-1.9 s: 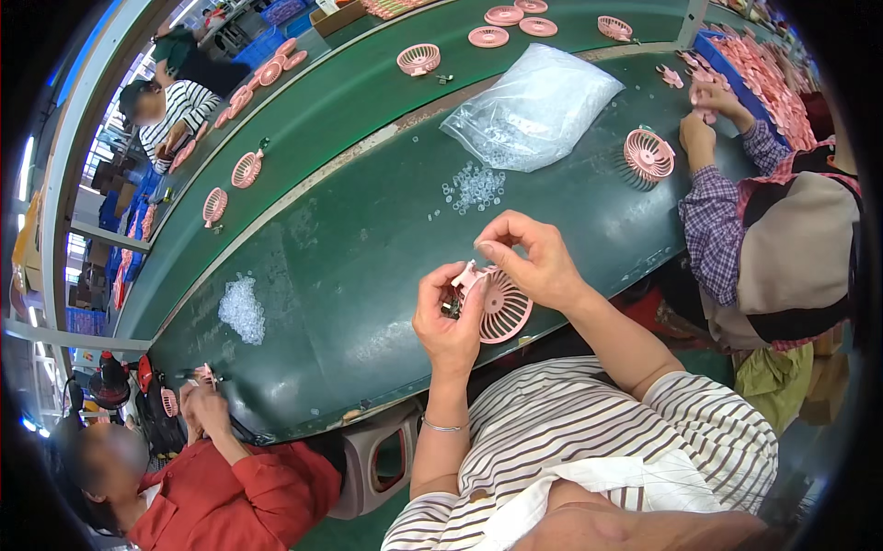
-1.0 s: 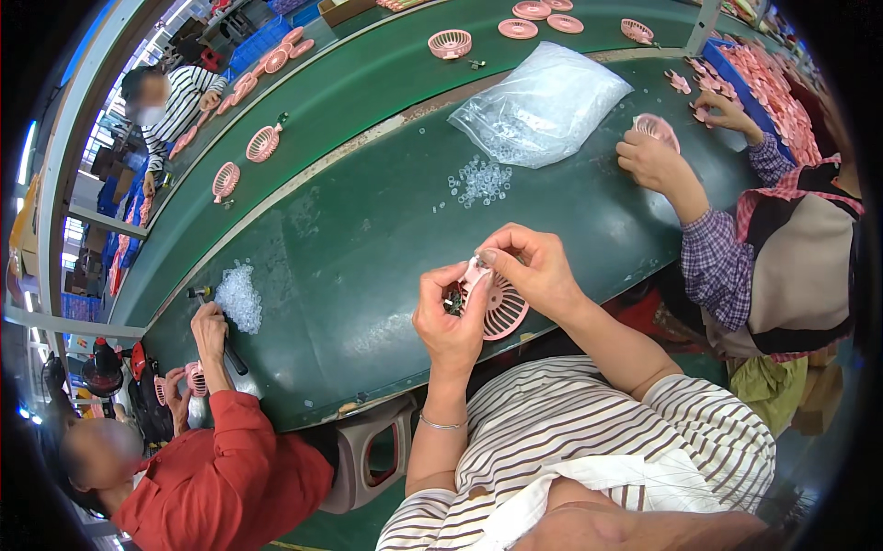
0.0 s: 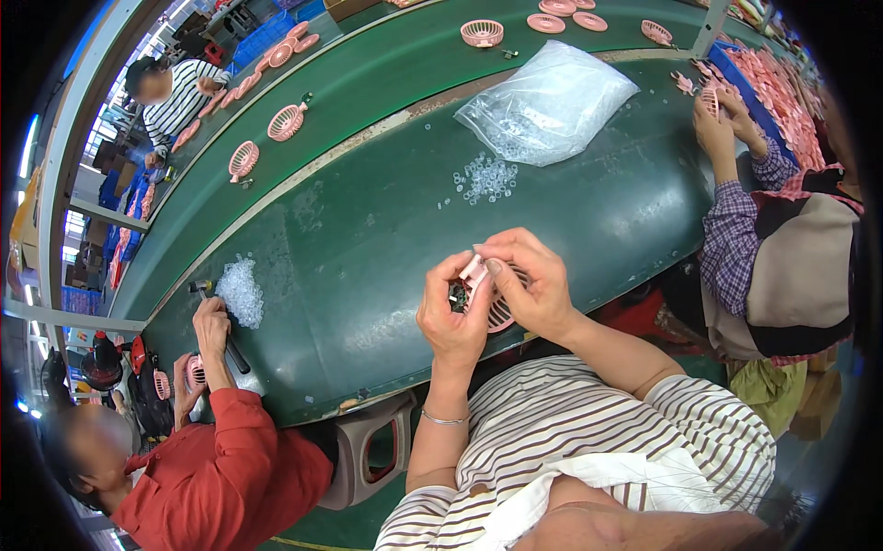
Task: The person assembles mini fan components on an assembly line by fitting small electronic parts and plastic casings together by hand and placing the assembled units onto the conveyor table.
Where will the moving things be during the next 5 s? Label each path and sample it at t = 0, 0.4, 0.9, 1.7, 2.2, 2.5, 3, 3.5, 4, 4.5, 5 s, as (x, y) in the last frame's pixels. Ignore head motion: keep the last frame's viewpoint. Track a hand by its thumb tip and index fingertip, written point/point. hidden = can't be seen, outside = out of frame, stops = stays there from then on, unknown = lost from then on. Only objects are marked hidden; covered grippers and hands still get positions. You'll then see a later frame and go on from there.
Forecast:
pink fan housing with circuit board: (494, 295) (490, 294) (489, 293) (571, 237) (650, 151) stops
pink fan housing with circuit board: (286, 123) (286, 123) (286, 123) (286, 123) (286, 123) (286, 123) (286, 123) (411, 16) (383, 199) (492, 280) (500, 291)
pink fan housing with circuit board: (243, 158) (243, 158) (243, 158) (243, 158) (243, 158) (243, 158) (295, 111) (360, 89) (341, 258) (350, 252) (350, 252)
left hand: (486, 275)/(464, 260) (487, 274)/(457, 250) (484, 273)/(457, 253) (475, 259)/(446, 234) (420, 250)/(424, 236) (410, 223)/(409, 213) (324, 120)/(313, 92) (379, 95)/(383, 95) (390, 246)/(388, 237) (500, 288)/(485, 275) (472, 268)/(458, 247)
right hand: (495, 261)/(484, 251) (495, 260)/(481, 248) (488, 269)/(476, 255) (584, 207)/(574, 196) (492, 210)/(483, 193) (449, 223)/(445, 217) (469, 239)/(458, 229) (469, 228)/(463, 221) (471, 196)/(469, 193) (525, 221)/(526, 216) (503, 235)/(502, 225)

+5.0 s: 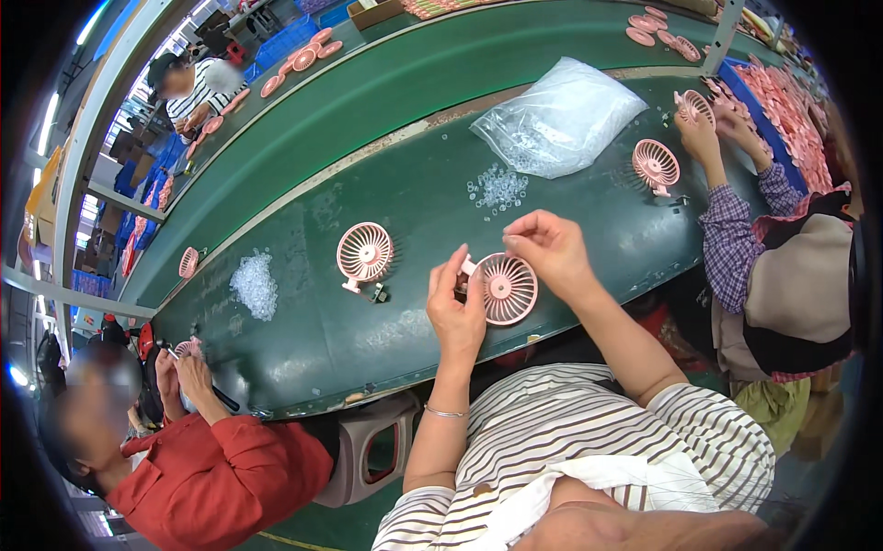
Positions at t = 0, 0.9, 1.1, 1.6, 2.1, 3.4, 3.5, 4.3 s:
pink fan housing with circuit board: (502, 288) (512, 291) (510, 293) (508, 295) (503, 296) (628, 204) stops
pink fan housing with circuit board: (364, 252) (364, 252) (364, 252) (364, 252) (364, 252) (430, 284) (438, 291) (500, 316)
left hand: (479, 272)/(467, 252) (501, 277)/(480, 269) (503, 277)/(483, 269) (503, 278)/(483, 270) (495, 278)/(476, 267) (390, 275)/(378, 257) (401, 277)/(389, 260) (476, 297)/(457, 288)
right hand: (509, 241)/(509, 232) (499, 250)/(496, 243) (499, 251)/(496, 248) (500, 253)/(497, 251) (501, 267)/(489, 259) (504, 226)/(501, 216) (499, 224)/(497, 215) (476, 267)/(475, 264)

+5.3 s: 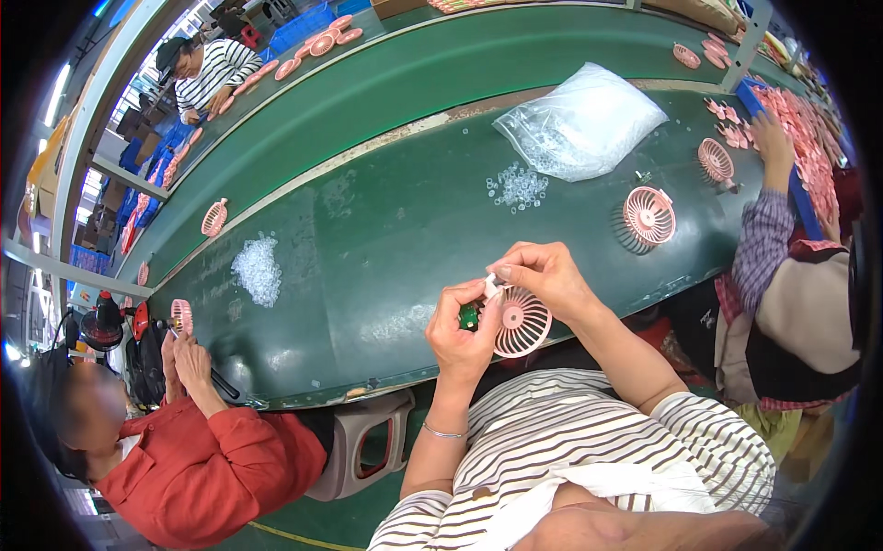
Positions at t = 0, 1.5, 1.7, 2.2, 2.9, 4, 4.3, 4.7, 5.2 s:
pink fan housing with circuit board: (515, 320) (510, 313) (508, 313) (522, 313) (661, 193) stops
pink fan housing with circuit board: (214, 218) (214, 218) (214, 218) (214, 218) (214, 218) (443, 196) (469, 255) (470, 276) (503, 295)
left hand: (494, 296)/(480, 287) (490, 293)/(471, 275) (490, 293)/(467, 268) (502, 288)/(491, 272) (294, 190)/(279, 188) (434, 238)/(438, 235) (433, 274)/(422, 250) (439, 250)/(420, 234) (465, 264)/(455, 252)
right hand: (498, 272)/(494, 272) (499, 281)/(491, 270) (506, 283)/(489, 269) (519, 286)/(503, 275) (656, 196)/(661, 175) (490, 200)/(490, 193) (493, 189)/(494, 186) (523, 201)/(521, 197) (524, 220)/(519, 211)

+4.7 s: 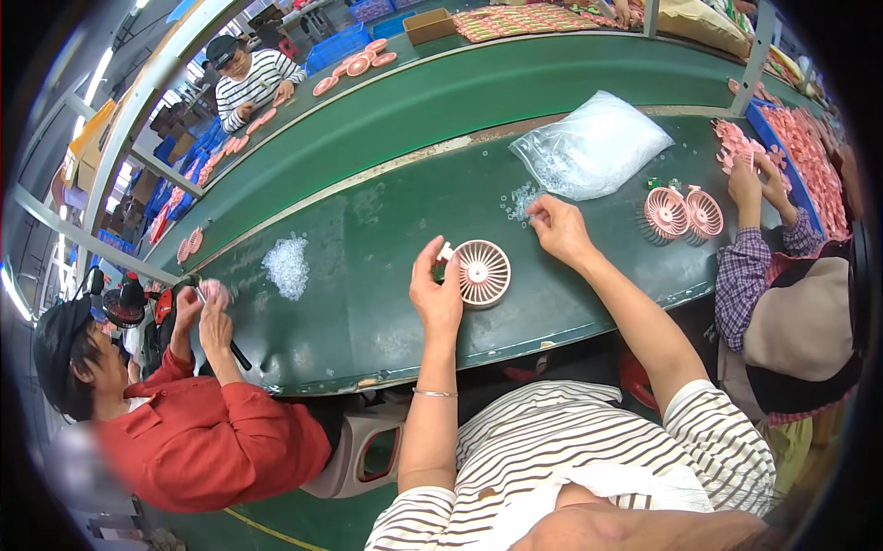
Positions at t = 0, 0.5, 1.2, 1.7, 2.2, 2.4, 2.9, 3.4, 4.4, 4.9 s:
pink fan housing with circuit board: (477, 271) (501, 289) (510, 288) (517, 292) (524, 302) (525, 304) (522, 302) (523, 304) (670, 221) (670, 221)
left hand: (456, 257)/(440, 242) (478, 270)/(469, 259) (495, 267)/(479, 262) (502, 273)/(490, 265) (510, 283)/(492, 271) (510, 283)/(492, 274) (507, 279)/(490, 275) (505, 281)/(494, 268) (515, 288)/(512, 271) (475, 225)/(469, 212)
right hand: (535, 217)/(533, 214) (535, 235)/(531, 226) (538, 230)/(537, 223) (534, 235)/(533, 227) (509, 262)/(507, 257) (509, 264)/(506, 258) (512, 268)/(502, 265) (517, 277)/(508, 269) (584, 228)/(589, 215) (529, 238)/(528, 232)

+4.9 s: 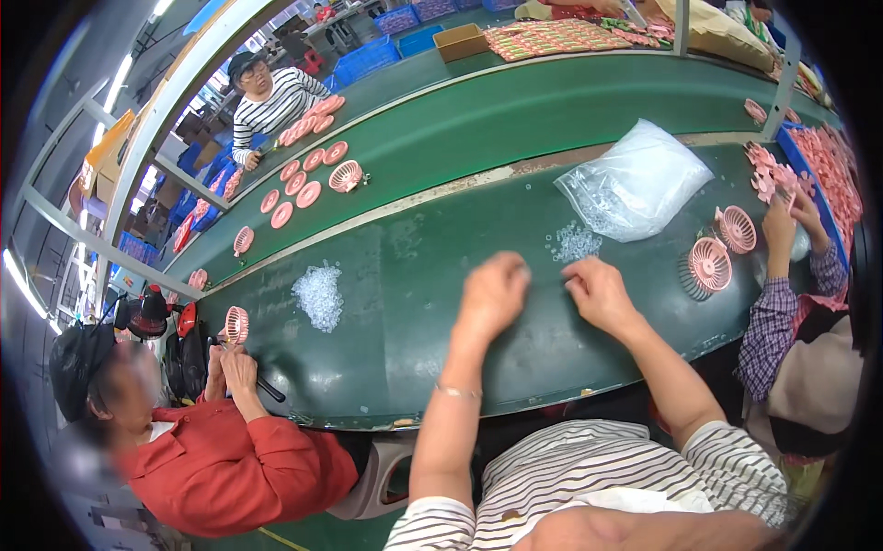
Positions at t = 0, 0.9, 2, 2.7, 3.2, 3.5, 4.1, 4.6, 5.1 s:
pink fan housing with circuit board: (345, 176) (385, 144) (589, 373) (590, 371) (586, 368) (582, 366) (575, 366) (620, 338) (690, 263)
left hand: (516, 270)/(510, 254) (386, 174)/(376, 172) (563, 347)/(551, 322) (567, 342)/(553, 324) (570, 346)/(554, 326) (566, 343)/(550, 327) (562, 345)/(549, 326) (581, 338)/(562, 317) (539, 334)/(538, 324)
right hand: (571, 284)/(569, 277) (534, 332)/(531, 326) (566, 313)/(564, 306) (572, 319)/(571, 314) (575, 315)/(571, 313) (571, 321)/(566, 315) (575, 337)/(562, 328) (633, 305)/(622, 296) (606, 271)/(604, 259)

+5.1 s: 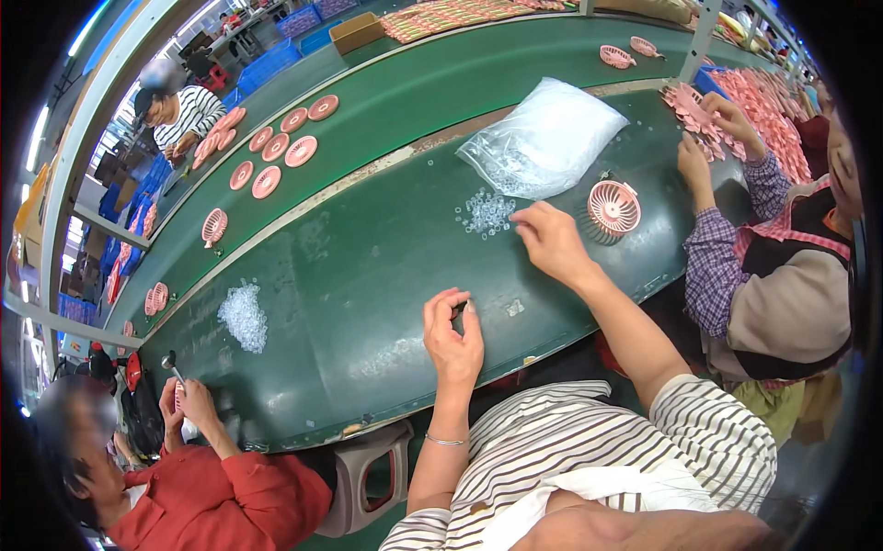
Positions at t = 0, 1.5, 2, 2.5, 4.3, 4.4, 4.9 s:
pink fan housing with circuit board: (214, 226) (214, 226) (214, 226) (214, 226) (489, 309) (503, 328) (505, 345)
small clear plastic washer: hidden (494, 211) (492, 219) (490, 221) (488, 226) (490, 230) hidden
left hand: (467, 305)/(464, 294) (466, 245)/(468, 233) (488, 227)/(485, 221) (483, 227)/(480, 225) (457, 329)/(454, 325) (466, 338)/(452, 319) (474, 320)/(450, 298)
right hand: (525, 228)/(520, 217) (503, 212)/(499, 210) (498, 220)/(493, 217) (493, 220)/(491, 219) (501, 206)/(498, 202) (495, 220)/(493, 216) (482, 294)/(481, 288)

